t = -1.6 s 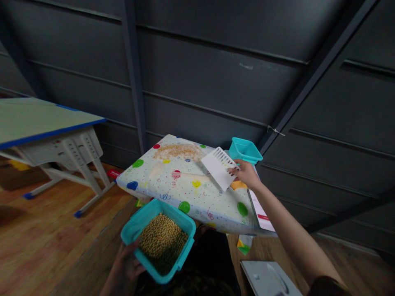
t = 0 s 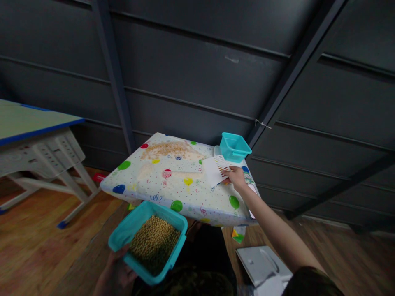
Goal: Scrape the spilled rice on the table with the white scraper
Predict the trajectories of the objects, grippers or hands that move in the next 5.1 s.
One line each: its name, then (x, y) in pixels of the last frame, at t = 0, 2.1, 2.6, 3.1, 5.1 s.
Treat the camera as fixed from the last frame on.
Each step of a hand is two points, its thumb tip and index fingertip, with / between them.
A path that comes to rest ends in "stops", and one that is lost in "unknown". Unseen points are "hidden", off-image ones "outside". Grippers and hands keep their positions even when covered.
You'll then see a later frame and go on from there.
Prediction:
white slotted scraper: (217, 170) (192, 176) (195, 185) (175, 185) (228, 226)
teal container of soybeans: hidden hidden (154, 240) (155, 239) (185, 180)
right hand: (222, 172)/(222, 170) (196, 176)/(197, 175) (198, 202)/(195, 192) (179, 198)/(172, 190) (239, 242)/(238, 226)

